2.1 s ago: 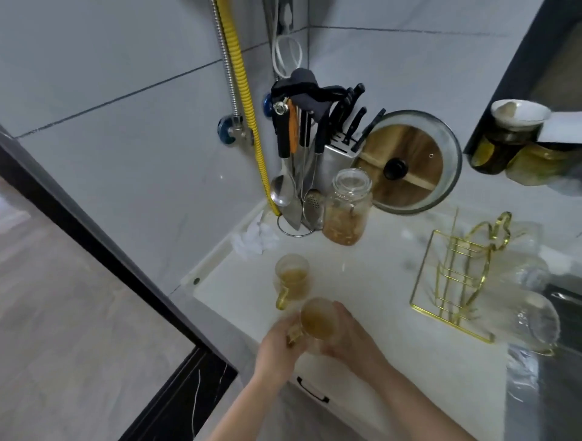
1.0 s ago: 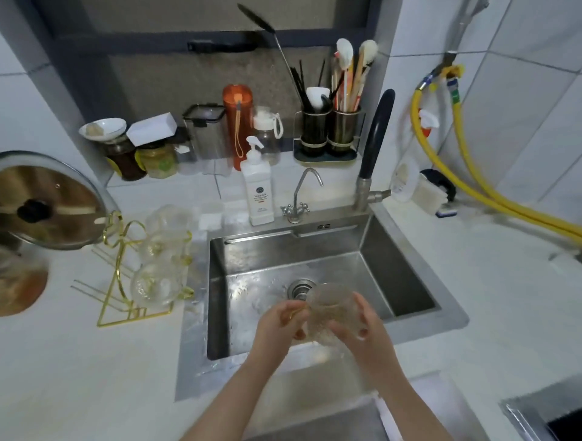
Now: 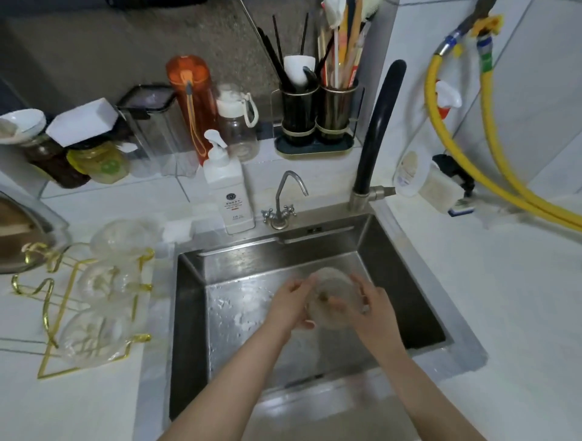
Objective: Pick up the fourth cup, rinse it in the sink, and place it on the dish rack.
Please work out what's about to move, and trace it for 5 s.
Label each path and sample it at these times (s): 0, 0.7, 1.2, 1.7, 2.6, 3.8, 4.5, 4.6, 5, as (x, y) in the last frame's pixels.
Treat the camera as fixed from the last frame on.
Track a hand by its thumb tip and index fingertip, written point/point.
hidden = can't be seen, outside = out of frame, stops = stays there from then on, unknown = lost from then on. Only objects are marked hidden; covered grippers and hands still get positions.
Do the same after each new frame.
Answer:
textured glass cup with gold handle: (332, 297) (348, 269) (353, 250) (356, 232) (353, 236) (348, 249) (352, 258) (348, 248) (345, 248)
left hand: (316, 274)/(314, 285) (323, 263)/(320, 259) (333, 256)/(329, 261) (337, 240)/(333, 243) (336, 243)/(331, 245) (322, 247)/(322, 243) (327, 257)/(329, 252) (323, 248)/(324, 244) (320, 246)/(321, 243)
right hand: (329, 301)/(343, 281) (350, 274)/(361, 258) (361, 272)/(362, 239) (389, 195)/(388, 196) (395, 195)/(389, 202) (341, 256)/(345, 237) (345, 270)/(350, 246) (346, 259)/(348, 238) (341, 260)/(343, 237)

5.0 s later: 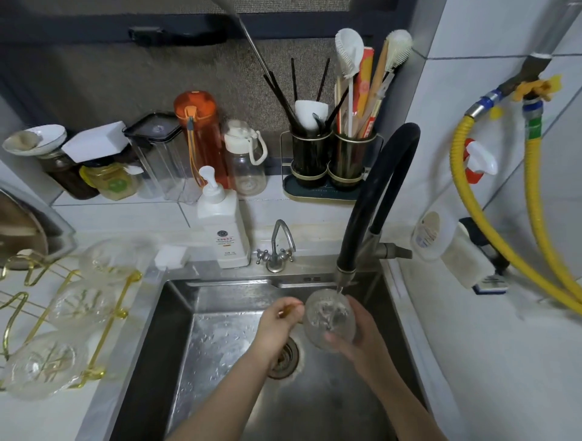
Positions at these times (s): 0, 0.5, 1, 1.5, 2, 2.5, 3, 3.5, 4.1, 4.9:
textured glass cup with gold handle: (329, 318) (327, 320) (322, 337) (330, 316) (325, 310) (315, 300) (318, 302) (320, 313) (327, 314) (329, 312)
left hand: (303, 308)/(304, 306) (303, 306)/(302, 302) (301, 304)/(300, 303) (319, 297)/(311, 275) (334, 291)/(316, 268) (318, 277)/(308, 268) (322, 282)/(319, 283) (326, 299)/(312, 269) (320, 284)/(320, 275) (320, 278)/(329, 292)
right hand: (320, 334)/(331, 304) (323, 326)/(330, 302) (333, 317)/(328, 337) (344, 307)/(355, 296) (334, 307)/(329, 308) (319, 293)/(313, 304) (322, 285)/(316, 301) (328, 290)/(314, 296) (313, 313)/(300, 313) (314, 300)/(302, 301)

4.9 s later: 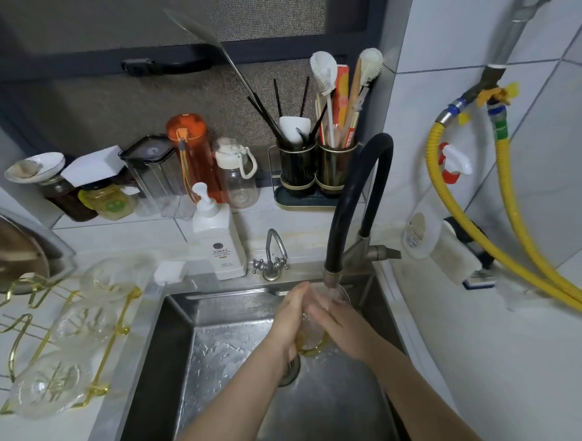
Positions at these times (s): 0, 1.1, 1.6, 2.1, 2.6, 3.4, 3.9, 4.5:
textured glass cup with gold handle: (322, 314) (321, 306) (326, 313) (320, 321) (313, 321) (327, 319) (319, 328) (326, 306)
left hand: (312, 282)/(322, 295) (301, 285)/(296, 268) (322, 294)/(322, 297) (317, 294)/(323, 301) (324, 321)/(302, 285) (332, 278)/(324, 299) (326, 321)/(315, 317) (346, 322)/(319, 276)
right hand: (306, 303)/(296, 305) (306, 321)/(295, 303) (313, 330)/(319, 316) (309, 338)/(311, 335) (317, 303)/(309, 300) (326, 290)/(325, 279) (320, 353)/(322, 310) (319, 328)/(328, 292)

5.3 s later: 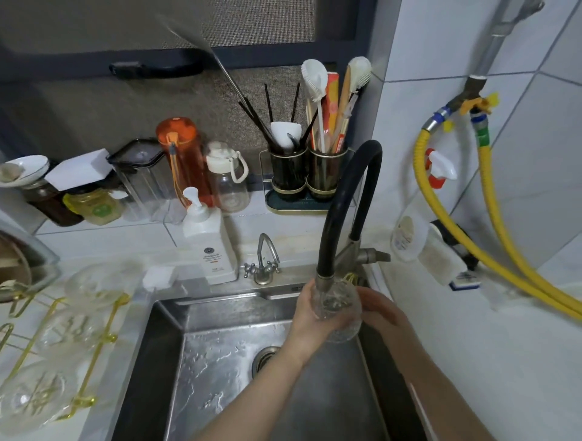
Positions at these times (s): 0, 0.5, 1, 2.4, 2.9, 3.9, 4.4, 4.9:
textured glass cup with gold handle: (336, 310) (326, 313) (314, 346) (228, 418) outside outside outside outside
left hand: (357, 319)/(330, 283) (343, 326)/(319, 284) (322, 327)/(302, 329) (195, 396)/(207, 375) outside outside outside outside
right hand: (358, 313)/(351, 293) (370, 278)/(375, 256) (335, 361)/(332, 326) (222, 420)/(240, 394) outside outside outside outside

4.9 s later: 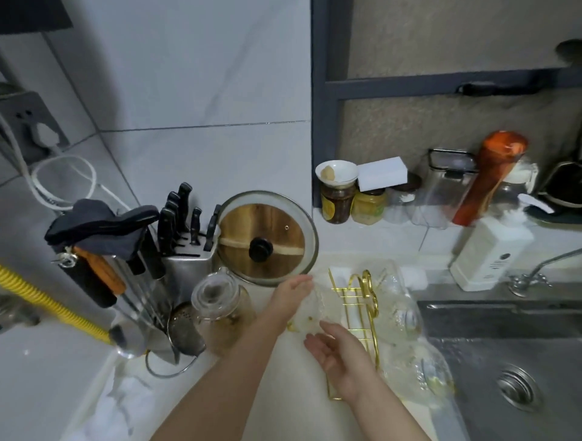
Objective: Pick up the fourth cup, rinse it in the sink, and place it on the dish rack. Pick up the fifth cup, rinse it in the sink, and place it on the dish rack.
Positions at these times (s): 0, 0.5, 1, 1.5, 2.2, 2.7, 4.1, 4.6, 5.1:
textured glass cup with gold handle: (314, 309) (322, 310) (317, 315) (327, 319) stops
textured glass cup with gold handle: hidden hidden hidden hidden outside (237, 437) outside outside outside
left hand: (312, 281)/(313, 274) (330, 295)/(329, 286) (327, 298)/(324, 287) (258, 340)/(260, 332) outside outside/(203, 437) outside outside outside
right hand: (315, 326)/(317, 324) (302, 322)/(338, 309) (298, 327)/(333, 311) (259, 375)/(270, 354) outside/(200, 419) outside/(240, 420) outside outside outside

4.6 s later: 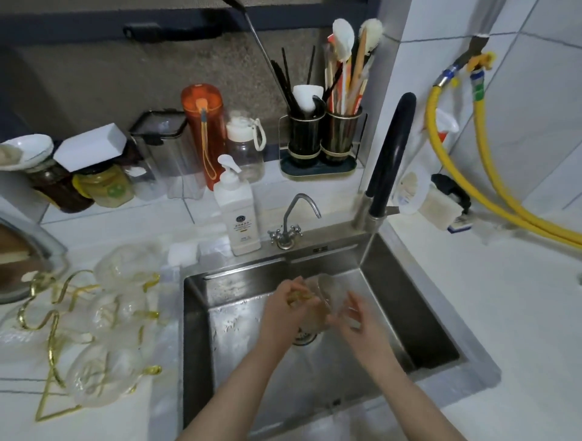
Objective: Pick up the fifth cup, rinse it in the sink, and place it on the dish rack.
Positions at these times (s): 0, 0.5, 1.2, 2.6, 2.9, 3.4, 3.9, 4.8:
textured glass cup with gold handle: (322, 303) (338, 283) (350, 276) (369, 256) (351, 259) (360, 256) (379, 266) (352, 259)
metal faucet lever: (389, 211) (389, 211) (389, 211) (393, 207) (399, 205) stops
left hand: (318, 299)/(312, 291) (344, 300)/(343, 294) (351, 295)/(356, 288) (353, 259)/(345, 257) (338, 262)/(331, 260) (339, 261)/(338, 260) (355, 267)/(356, 268) (327, 258)/(329, 261)
right hand: (328, 320)/(338, 294) (372, 302)/(371, 279) (381, 276)/(377, 258) (396, 213)/(395, 221) (365, 265)/(359, 246) (357, 272)/(356, 244) (374, 276)/(379, 257) (352, 274)/(352, 249)

